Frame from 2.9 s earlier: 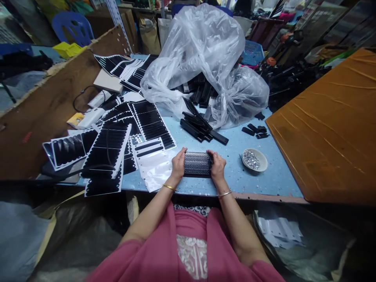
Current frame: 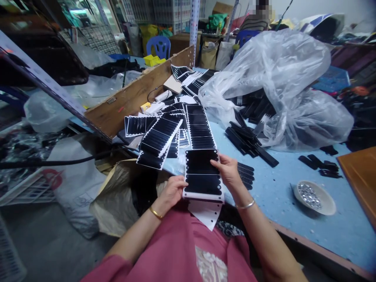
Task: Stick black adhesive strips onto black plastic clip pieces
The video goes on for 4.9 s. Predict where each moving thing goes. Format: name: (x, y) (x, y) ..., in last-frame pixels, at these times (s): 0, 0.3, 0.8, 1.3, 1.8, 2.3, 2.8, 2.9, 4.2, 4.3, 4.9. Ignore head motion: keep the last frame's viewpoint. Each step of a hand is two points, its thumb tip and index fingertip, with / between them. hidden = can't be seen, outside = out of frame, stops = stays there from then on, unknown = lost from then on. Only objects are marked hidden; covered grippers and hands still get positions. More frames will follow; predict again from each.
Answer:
white backing sheet of black strips: (203, 182) (196, 178) (197, 174) (198, 173) (199, 177) (200, 183) (207, 182) (207, 182) (204, 173) (204, 172) (200, 168)
black adhesive strip: hidden hidden (196, 181) (197, 181) (197, 175) (236, 182) (225, 179) (228, 182) (253, 190) (256, 183) (246, 179)
left hand: (189, 183)/(183, 185) (189, 176)/(184, 181) (187, 180)/(187, 181) (193, 179)/(193, 181) (191, 177)/(191, 179) (184, 177)/(187, 172) (213, 165)/(212, 175) (223, 174)/(217, 178) (226, 188)/(226, 183) (221, 187)/(223, 183) (221, 176)/(222, 175)
right hand: (210, 160)/(210, 155) (205, 154)/(204, 154) (193, 183)/(196, 179) (190, 182)/(196, 182) (202, 174)/(201, 175) (252, 183)/(252, 183) (244, 188)/(241, 184) (244, 192)/(242, 189) (260, 195)/(256, 192) (262, 190)/(259, 188) (253, 185)/(250, 182)

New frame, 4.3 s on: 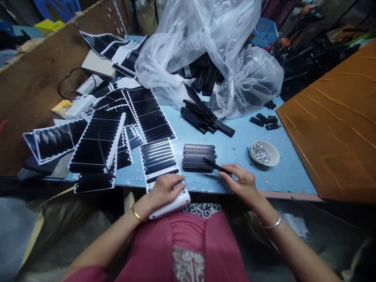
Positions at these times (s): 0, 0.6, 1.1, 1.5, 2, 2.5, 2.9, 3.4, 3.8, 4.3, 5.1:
black adhesive strip: (216, 167) (207, 165) (196, 172) (196, 172) (195, 172) (195, 172) (195, 173) (194, 172) (196, 172) (197, 172) (201, 172)
left hand: (184, 185)/(187, 179) (183, 170)/(184, 169) (186, 176)/(188, 169) (186, 175)/(188, 170) (186, 175)/(188, 170) (186, 175)/(188, 170) (186, 174)/(188, 170) (188, 168)/(188, 171) (188, 168)/(189, 169) (189, 168)/(189, 169) (183, 171)/(184, 166)
right hand: (221, 173)/(219, 170) (214, 170)/(211, 167) (209, 176)/(205, 174) (207, 175)/(203, 174) (206, 176)/(203, 173) (205, 175)/(203, 174) (205, 175)/(202, 174) (206, 175)/(202, 173) (207, 176)/(204, 172) (208, 176)/(205, 172) (220, 177)/(221, 171)

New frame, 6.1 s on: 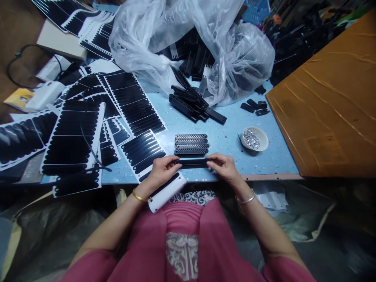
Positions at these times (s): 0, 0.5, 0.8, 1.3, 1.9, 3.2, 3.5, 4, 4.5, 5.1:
white backing sheet of black strips: (150, 164) (150, 164) (150, 164) (150, 164) (146, 175) (144, 177) (145, 184) (140, 180) (138, 177) (142, 176)
left hand: (180, 164)/(180, 160) (180, 164)/(182, 160) (180, 165)/(182, 160) (159, 166)/(161, 159) (143, 188)/(145, 187) (133, 190)/(139, 191) (137, 195)/(138, 189) (131, 194)/(134, 193) (135, 190)/(135, 194) (139, 189)/(140, 193)
right hand: (208, 162)/(207, 159) (203, 159)/(203, 161) (200, 159)/(201, 165) (211, 167)/(208, 166) (165, 201)/(159, 194) (165, 185)/(157, 183) (146, 186)/(142, 179) (143, 191)/(142, 180) (143, 193)/(141, 182) (139, 192)/(138, 185)

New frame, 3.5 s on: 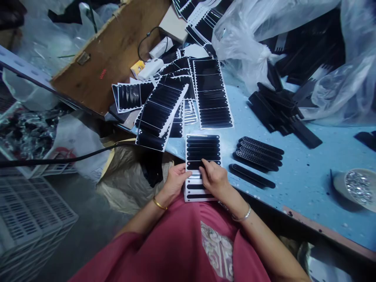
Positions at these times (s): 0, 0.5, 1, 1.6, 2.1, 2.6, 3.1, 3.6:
white backing sheet of black strips: (203, 166) (200, 161) (200, 158) (205, 158) (204, 161) (213, 168) (221, 193) (222, 208)
black adhesive strip: (199, 165) (197, 168) (201, 168) (205, 167) (272, 169) (264, 164) (279, 183) (275, 206)
left hand: (196, 172)/(195, 166) (192, 168)/(192, 168) (197, 167)/(194, 170) (200, 168)/(197, 171) (192, 166)/(188, 169) (221, 175)/(220, 157) (214, 202)/(226, 193) (222, 212)/(227, 210)
right hand: (202, 168)/(200, 160) (198, 171)/(198, 161) (199, 172)/(198, 162) (199, 170)/(197, 164) (291, 174)/(291, 170) (288, 187)/(288, 183) (302, 203)/(304, 196) (305, 234)/(305, 224)

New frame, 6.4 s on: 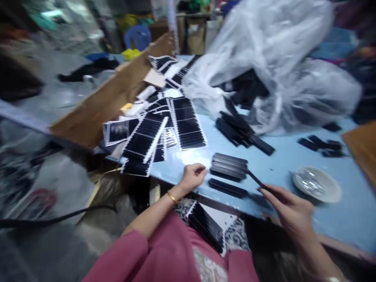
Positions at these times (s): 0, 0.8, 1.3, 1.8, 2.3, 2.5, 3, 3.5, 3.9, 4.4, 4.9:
black adhesive strip: hidden (245, 174) (230, 174) (226, 173) stops
left hand: (207, 171)/(208, 171) (212, 170)/(213, 165) (214, 173)/(216, 168) (213, 173)/(216, 169) (214, 173)/(216, 169) (214, 173)/(216, 169) (213, 173)/(216, 169) (214, 173)/(217, 169) (213, 172)/(217, 169) stops

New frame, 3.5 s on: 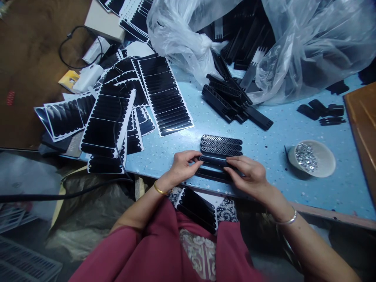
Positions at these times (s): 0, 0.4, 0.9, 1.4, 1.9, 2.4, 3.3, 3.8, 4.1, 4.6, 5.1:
black adhesive strip: (213, 161) (213, 161) (213, 161) (214, 160) (216, 161) (216, 160) (217, 160) (218, 161) (221, 162) (219, 165) (219, 166)
black patterned plastic clip piece: (213, 164) (213, 164) (212, 164) (214, 164) (216, 164) (216, 164) (216, 164) (218, 164) (221, 165) (218, 168) (218, 169)
left hand: (201, 161)/(204, 156) (200, 161)/(204, 156) (201, 161)/(206, 155) (201, 162)/(208, 157) (202, 161)/(208, 157) (202, 161)/(208, 157) (203, 161)/(208, 158) (202, 161)/(207, 157) (202, 161)/(205, 154) (218, 162)/(202, 160) (206, 160)/(203, 159)
right hand: (228, 166)/(224, 165) (227, 166)/(223, 164) (227, 166)/(222, 164) (228, 166)/(223, 163) (229, 167)/(225, 162) (231, 166)/(226, 161) (231, 167)/(227, 161) (236, 168)/(234, 161) (255, 169)/(251, 168) (231, 161)/(232, 166) (239, 163)/(237, 174)

